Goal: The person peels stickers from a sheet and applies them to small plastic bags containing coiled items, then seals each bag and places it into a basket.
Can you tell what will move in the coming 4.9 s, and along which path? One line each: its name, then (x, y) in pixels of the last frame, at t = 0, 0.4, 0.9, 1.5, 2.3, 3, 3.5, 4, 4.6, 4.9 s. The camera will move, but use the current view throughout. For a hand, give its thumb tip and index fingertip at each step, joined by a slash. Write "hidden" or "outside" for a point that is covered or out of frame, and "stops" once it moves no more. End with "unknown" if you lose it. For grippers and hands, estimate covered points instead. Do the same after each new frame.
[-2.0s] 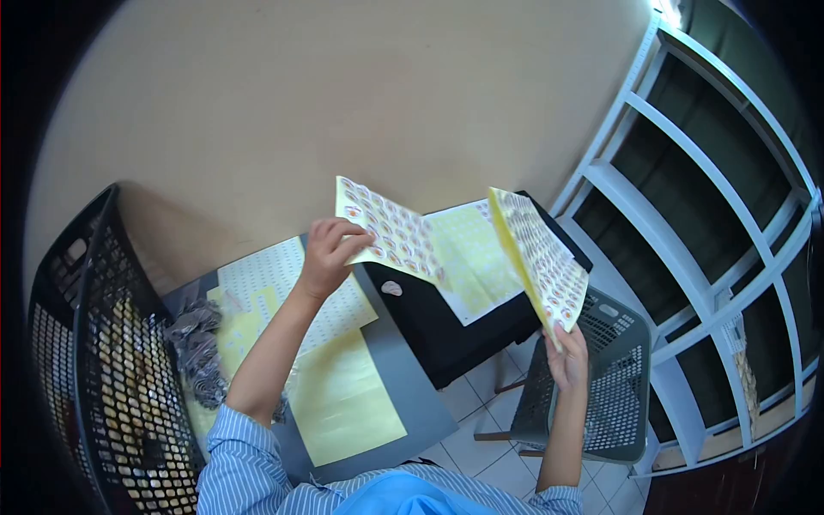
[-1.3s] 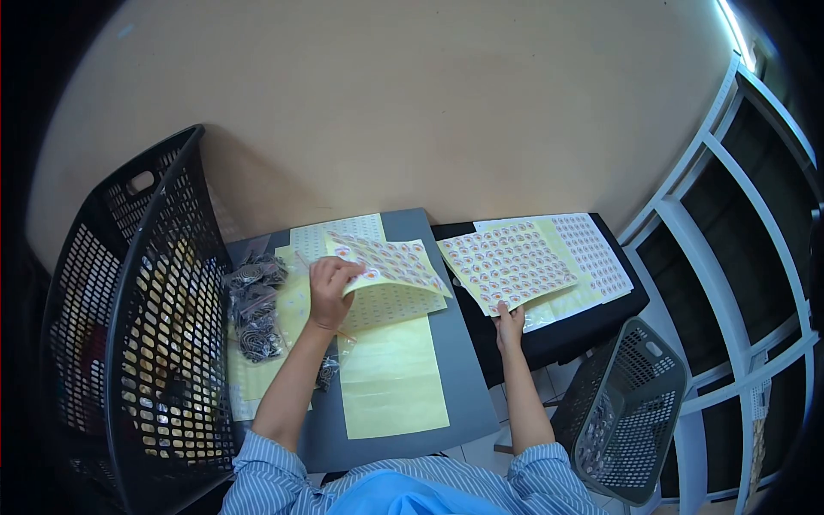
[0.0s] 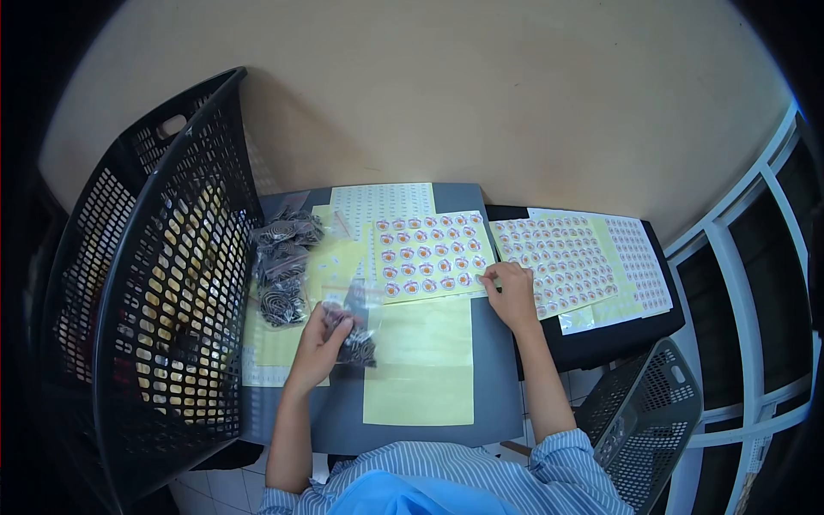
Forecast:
small zip bag of dark coils: (352, 328) (388, 300) (388, 305) (398, 316) (395, 309) (399, 311) (399, 310) (399, 312) (396, 313) (518, 286)
round logo sticker: (483, 279) (481, 279) (457, 283) (400, 316) (400, 313) (400, 313) (401, 311) (401, 315) (396, 314) hidden
left hand: (347, 320)/(349, 311) (381, 294)/(389, 281) (379, 304)/(386, 280) (391, 307)/(404, 289) (403, 317)/(404, 292) (396, 312)/(402, 294) (395, 307)/(403, 291) (398, 308)/(403, 294) (378, 300)/(398, 294) (356, 296)/(356, 272)
right hand: (487, 279)/(490, 280) (490, 277)/(491, 279) (465, 284)/(465, 280) (410, 311)/(411, 308) (406, 313)/(407, 289) (404, 308)/(429, 263) (403, 315)/(431, 262) (402, 316)/(429, 264) (397, 323)/(414, 273) (523, 301)/(547, 263)

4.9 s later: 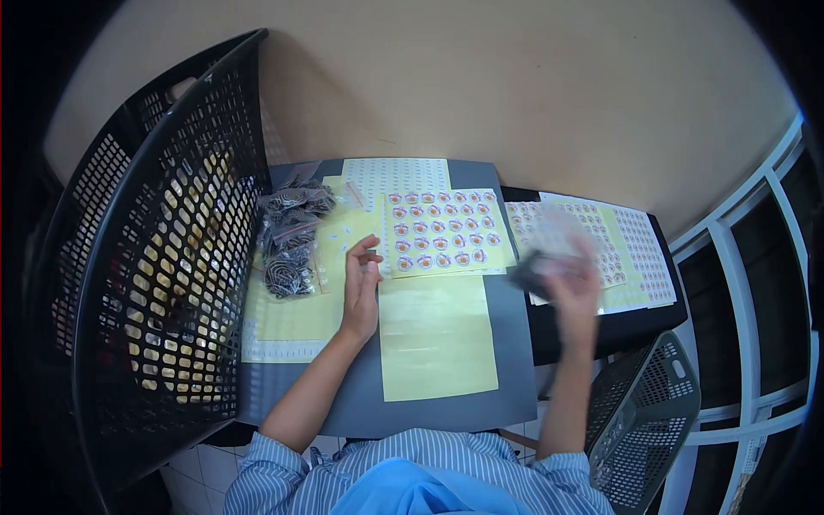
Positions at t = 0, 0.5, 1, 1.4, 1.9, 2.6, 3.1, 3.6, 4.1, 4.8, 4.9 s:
small zip bag of dark coils: (543, 257) (615, 431) hidden hidden hidden hidden hidden hidden hidden hidden hidden
small zip bag of dark coils: (290, 238) (295, 240) (292, 234) (363, 276) (376, 308) (352, 296) (346, 288) (340, 281) (299, 275) (345, 300) (345, 300)
left hand: (374, 262)/(373, 239) (289, 249)/(287, 227) (261, 224)/(261, 221) (324, 252)/(316, 238) (352, 280)/(352, 273) (297, 282)/(304, 276) (322, 263)/(326, 268) (306, 257)/(321, 252) (269, 246)/(283, 244) (329, 263)/(343, 284) (329, 263)/(342, 284)
right hand: (547, 273)/(571, 236) (628, 432)/(635, 437) (631, 437)/(637, 449) (534, 288)/(547, 268) (371, 279)/(370, 277) (354, 284)/(351, 281) (341, 261)/(339, 262) (388, 244)/(389, 233) (384, 266)/(388, 249) (404, 279)/(409, 252) (405, 273)/(406, 256)

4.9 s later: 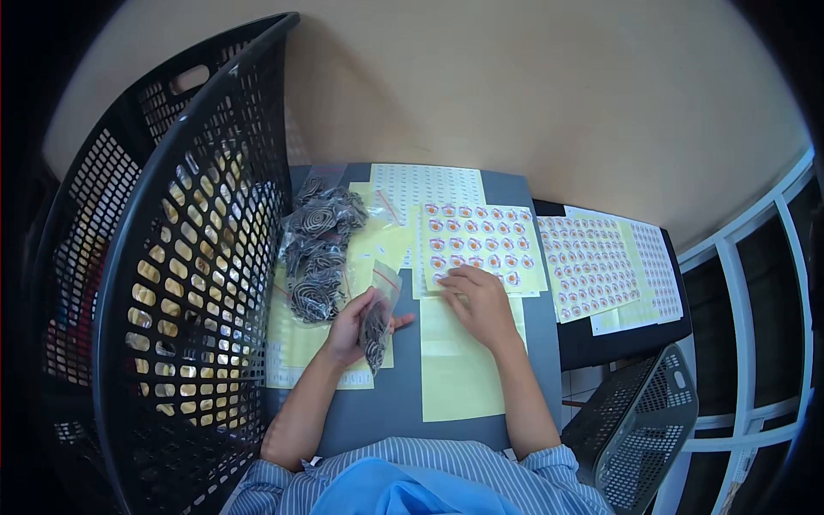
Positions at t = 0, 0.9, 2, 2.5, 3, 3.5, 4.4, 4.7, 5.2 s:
yellow sheet of large round stickers: (482, 247) (488, 209) (480, 220) stops
sheet of tiny white labels: hidden (451, 272) (477, 284) stops
small zip bag of dark coils: (377, 319) (365, 308) (387, 319) (384, 320) (403, 306) (398, 308) (394, 309) stops
tiny white label: hidden hidden hidden hidden (443, 276) (392, 289) (372, 287) (373, 287) (361, 288)
left hand: (368, 287)/(385, 313) (354, 278)/(371, 298) (374, 290)/(394, 308) (374, 290)/(391, 308) (379, 292)/(399, 279) (364, 286)/(384, 270) (363, 288)/(385, 275) (362, 287)/(381, 278) (367, 285)/(376, 281)
right hand: (447, 298)/(449, 280) (462, 250)/(465, 235) (438, 290)/(444, 268) (441, 290)/(442, 275) (445, 282)/(446, 277) (398, 293)/(401, 284) (383, 288)/(387, 285) (386, 284)/(402, 286) (533, 255)/(535, 244)

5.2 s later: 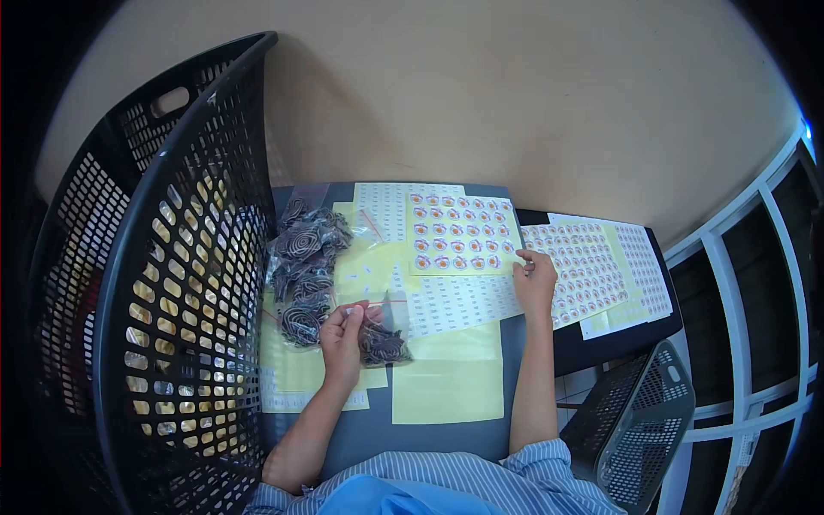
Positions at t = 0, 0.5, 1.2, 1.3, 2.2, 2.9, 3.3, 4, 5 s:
yellow sheet of large round stickers: (462, 234) (462, 234) (462, 234) (462, 234) (462, 234) (462, 234) (462, 234) (483, 231) (471, 235)
small zip bag of dark coils: (380, 332) (408, 366) (463, 305) (464, 307) (470, 304) (469, 300) (469, 299) (479, 310) (421, 322)
round logo sticker: (509, 247) (509, 247) (512, 246) (512, 246) (513, 249) (516, 255) (522, 257) (556, 238) (446, 317)
left hand: (356, 307)/(365, 302) (412, 333)/(419, 338) (488, 290)/(489, 243) (488, 294)/(489, 245) (492, 291)/(492, 239) (493, 290)/(493, 242) (495, 290)/(494, 242) (496, 280)/(482, 222) (415, 317)/(415, 294)
right hand: (519, 266)/(521, 255) (515, 253)/(514, 241) (518, 252)/(510, 240) (518, 250)/(512, 241) (516, 249)/(514, 249) (527, 256)/(525, 253) (534, 260)/(532, 258) (511, 308)/(553, 248) (456, 322)/(459, 317)

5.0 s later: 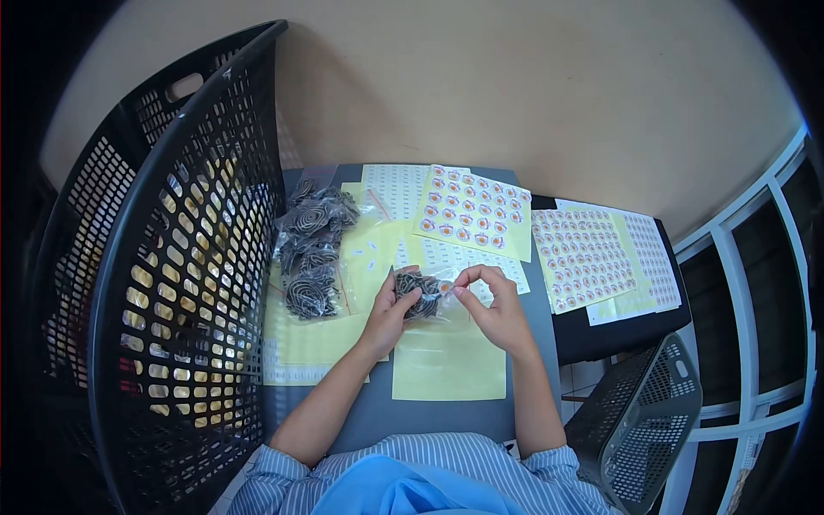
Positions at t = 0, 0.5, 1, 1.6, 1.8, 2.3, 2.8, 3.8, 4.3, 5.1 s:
small zip bag of dark coils: (424, 295) (427, 302) (426, 301) (430, 299) (431, 300) (434, 296) (436, 301) (627, 304) (619, 441) hidden
small zip bag of dark coils: hidden hidden hidden hidden hidden (309, 259) (309, 259) (309, 259) (310, 274) (409, 301)
round logo sticker: (447, 288) (441, 303) (440, 304) (438, 305) (439, 306) (434, 300) (440, 305) hidden hidden hidden
left hand: (417, 290)/(418, 268) (424, 296)/(428, 274) (426, 297)/(430, 275) (435, 313)/(431, 277) (436, 317)/(434, 278) (427, 293)/(423, 275) (438, 306)/(429, 277) (379, 278)/(375, 254) (331, 281)/(324, 267) (385, 284)/(368, 269)
right hand: (457, 293)/(460, 288) (455, 300)/(452, 295) (452, 301)/(448, 296) (441, 304)/(462, 256) (441, 298)/(471, 251) (441, 305)/(480, 251) (449, 294)/(489, 246) (645, 313)/(652, 306) (637, 451)/(638, 456) (440, 305)/(442, 274)

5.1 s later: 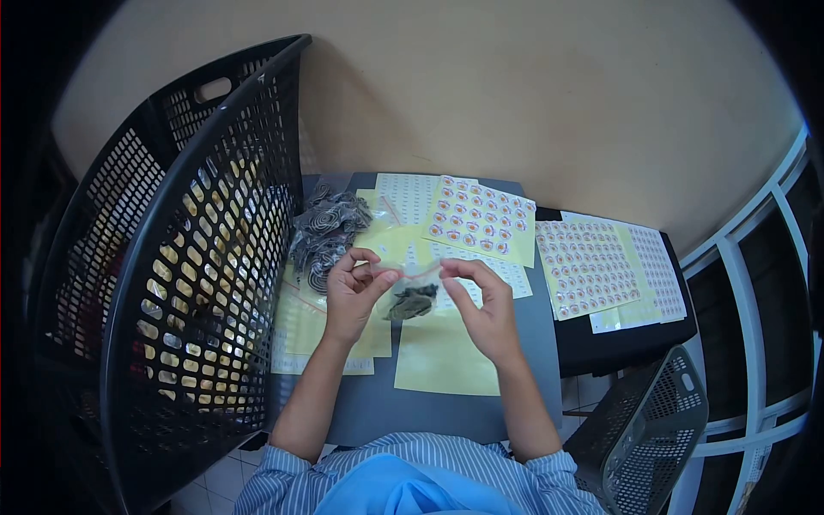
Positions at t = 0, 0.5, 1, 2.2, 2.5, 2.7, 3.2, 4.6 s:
small zip bag of dark coils: (413, 292) (435, 294) (435, 300) (379, 306) (396, 316) (442, 291) (476, 223) (469, 223)
left hand: (392, 274)/(377, 259) (424, 294)/(409, 254) (420, 291)/(414, 254) (379, 267)/(381, 278) (418, 286)/(410, 282) (473, 261)/(462, 245) (527, 223)/(517, 197) (523, 228)/(516, 200)
right hand: (441, 293)/(444, 266) (452, 288)/(452, 283) (456, 284)/(454, 280) (516, 249)/(520, 242) (543, 231)/(546, 222) (544, 217)/(544, 212) (536, 212)/(538, 204) (528, 208)/(530, 204)

